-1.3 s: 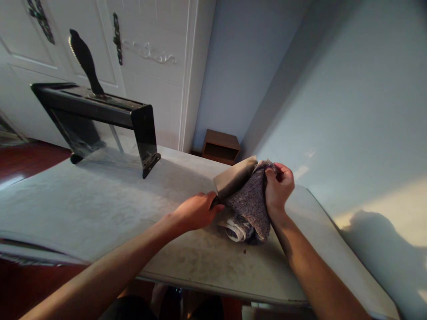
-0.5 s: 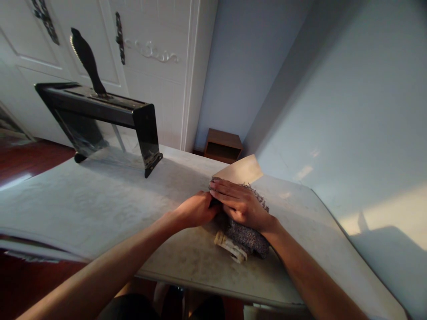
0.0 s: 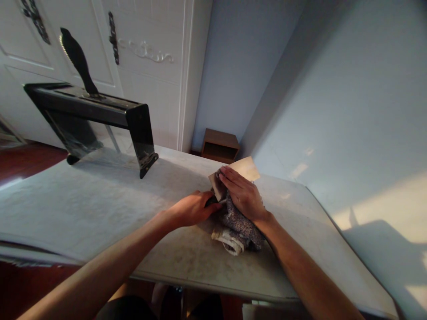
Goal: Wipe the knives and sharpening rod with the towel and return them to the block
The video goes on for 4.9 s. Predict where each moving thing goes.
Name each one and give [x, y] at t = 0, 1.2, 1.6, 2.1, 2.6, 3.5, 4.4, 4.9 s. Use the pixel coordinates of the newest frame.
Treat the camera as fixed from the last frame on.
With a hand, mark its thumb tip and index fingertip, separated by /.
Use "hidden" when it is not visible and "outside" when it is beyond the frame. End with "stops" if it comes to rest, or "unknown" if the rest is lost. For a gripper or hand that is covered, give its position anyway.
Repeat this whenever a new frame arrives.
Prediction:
steel cleaver with black handle: [227, 180] [221, 180] [225, 168] [218, 169] [217, 170] [229, 171] [227, 180] [230, 185]
gray-purple speckled towel: [237, 225] [241, 218] [236, 229] [235, 236] [235, 222] [232, 236] [248, 203] [253, 202]
left hand: [219, 205]/[213, 203] [218, 201]/[211, 206] [217, 201]/[213, 201] [210, 200]/[209, 202] [213, 199]/[208, 202] [213, 206]/[212, 201] [215, 207]/[210, 205] [215, 210]/[211, 208]
right hand: [229, 186]/[216, 174] [235, 183]/[229, 169] [224, 195]/[217, 180] [224, 199]/[210, 193] [243, 179]/[242, 169] [225, 197]/[214, 187] [261, 171]/[257, 161] [273, 167]/[272, 159]

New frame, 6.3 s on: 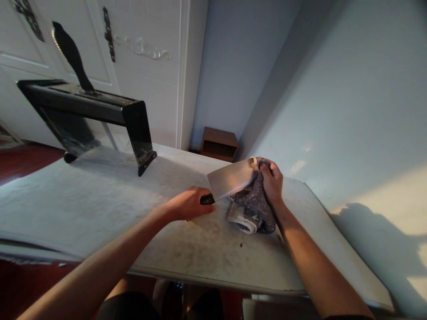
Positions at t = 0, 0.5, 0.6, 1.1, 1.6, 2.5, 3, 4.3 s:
steel cleaver with black handle: [227, 181] [227, 181] [227, 180] [225, 181] [226, 184] [222, 178] [214, 165] [222, 180]
gray-purple speckled towel: [253, 203] [253, 203] [252, 203] [251, 204] [252, 205] [250, 208] [248, 210] [235, 218]
left hand: [214, 208]/[209, 208] [216, 208]/[208, 207] [215, 207]/[207, 207] [211, 209]/[207, 207] [209, 210]/[204, 209] [213, 205]/[207, 204] [209, 193]/[202, 195] [209, 204]/[207, 198]
right hand: [262, 164]/[259, 160] [261, 165]/[257, 162] [261, 166]/[257, 165] [257, 167]/[255, 159] [258, 167]/[256, 162] [256, 168]/[254, 168] [248, 169]/[246, 167] [233, 177]/[226, 172]

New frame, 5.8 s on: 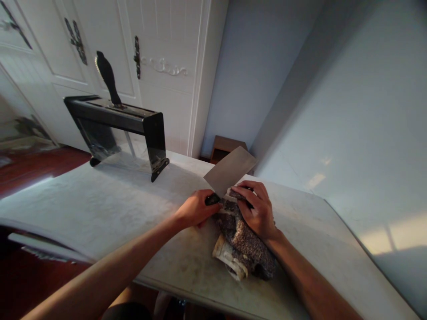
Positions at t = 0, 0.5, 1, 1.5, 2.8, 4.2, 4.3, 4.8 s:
steel cleaver with black handle: [225, 176] [234, 191] [234, 194] [228, 189] [211, 166] [238, 178] [238, 177] [229, 176]
gray-purple speckled towel: [242, 240] [246, 237] [255, 224] [253, 224] [250, 230] [235, 248] [236, 249] [240, 239]
left hand: [222, 205]/[214, 208] [226, 222]/[219, 219] [222, 224]/[219, 223] [223, 207]/[212, 215] [206, 187]/[201, 192] [222, 220]/[212, 218] [223, 219]/[212, 217] [219, 212]/[210, 204]
right hand: [240, 197]/[231, 188] [253, 190]/[245, 182] [276, 180]/[274, 173] [268, 178]/[271, 176] [256, 181]/[258, 182] [226, 203]/[215, 194] [227, 204]/[217, 196] [243, 196]/[236, 189]

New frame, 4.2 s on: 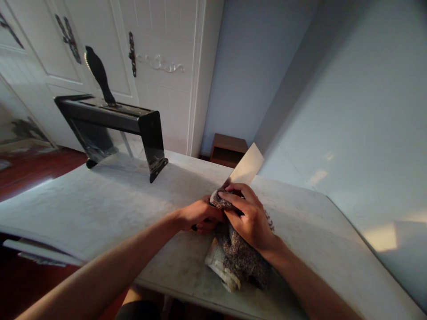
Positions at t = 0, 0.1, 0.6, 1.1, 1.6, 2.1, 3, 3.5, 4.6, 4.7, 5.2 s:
steel cleaver with black handle: [239, 177] [239, 177] [229, 175] [231, 178] [236, 174] [229, 176] [229, 174] [231, 182] [242, 183] [242, 183] [230, 196]
gray-purple speckled towel: [238, 251] [239, 251] [242, 239] [244, 231] [240, 243] [241, 236] [239, 242] [243, 229] [234, 240] [233, 240] [246, 226]
left hand: [224, 221]/[213, 219] [224, 220]/[213, 218] [220, 213]/[211, 205] [223, 210]/[208, 207] [224, 199]/[205, 214] [219, 200]/[209, 204] [219, 197]/[204, 208] [224, 200]/[205, 214] [228, 208]/[206, 219] [227, 209]/[206, 218] [225, 212]/[204, 217]
right hand: [227, 204]/[216, 194] [228, 204]/[217, 196] [244, 195]/[237, 189] [257, 182]/[259, 180] [237, 204]/[229, 193] [243, 190]/[253, 177] [244, 205]/[238, 197] [260, 182]/[260, 183] [231, 210]/[227, 186] [230, 210]/[227, 186] [249, 193]/[249, 172]

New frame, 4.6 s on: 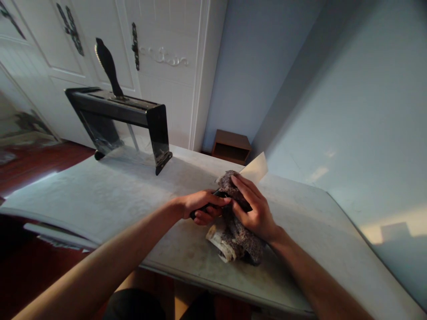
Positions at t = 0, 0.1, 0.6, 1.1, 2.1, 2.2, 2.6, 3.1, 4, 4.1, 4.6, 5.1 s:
steel cleaver with black handle: [246, 175] [245, 175] [234, 187] [237, 188] [240, 192] [240, 191] [240, 187] [235, 170] stops
gray-purple speckled towel: [237, 227] [237, 227] [248, 216] [259, 205] [263, 207] [262, 207] [262, 208] [248, 225] [246, 230] [246, 230] [244, 228] [242, 224]
left hand: [231, 199]/[211, 208] [231, 199]/[210, 208] [229, 202]/[209, 206] [227, 203]/[209, 206] [229, 212]/[213, 210] [229, 211]/[212, 210] [229, 207]/[209, 208] [228, 192]/[207, 202] [230, 194]/[212, 204] [231, 195]/[213, 204] [231, 194]/[214, 200] [231, 191]/[222, 194]
right hand: [234, 200]/[232, 177] [234, 201]/[231, 177] [252, 185]/[252, 164] [268, 177]/[272, 160] [274, 180]/[277, 164] [276, 180]/[277, 165] [274, 180]/[273, 174] [251, 186]/[250, 176] [242, 187]/[243, 179] [242, 187]/[243, 179] [244, 186]/[244, 178] [246, 184]/[248, 179]

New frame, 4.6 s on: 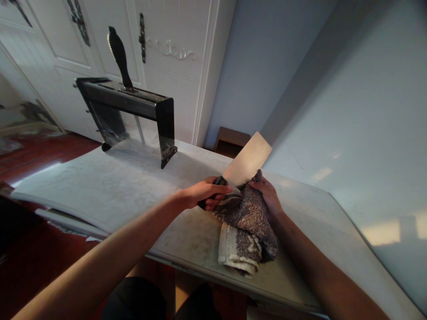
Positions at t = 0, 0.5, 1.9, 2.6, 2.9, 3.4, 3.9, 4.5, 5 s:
steel cleaver with black handle: [241, 167] [243, 166] [242, 147] [241, 144] [242, 142] [234, 134] [261, 166] [283, 163] [293, 160]
gray-purple speckled towel: [248, 223] [245, 219] [238, 226] [260, 191] [247, 189] [239, 193] [238, 206] [248, 188] [252, 187]
left hand: [236, 189]/[219, 195] [237, 187]/[227, 190] [231, 178]/[231, 172] [230, 175]/[230, 172] [230, 176]/[229, 169] [224, 172]/[223, 163] [238, 190]/[240, 178] [235, 183]/[237, 170] [235, 186]/[243, 184]
right hand: [248, 182]/[249, 175] [251, 181]/[253, 176] [244, 176]/[255, 181] [290, 164]/[286, 166] [264, 170]/[254, 172] [247, 194]/[242, 191] [231, 195]/[232, 192] [254, 178]/[252, 177] [260, 174]/[258, 174]

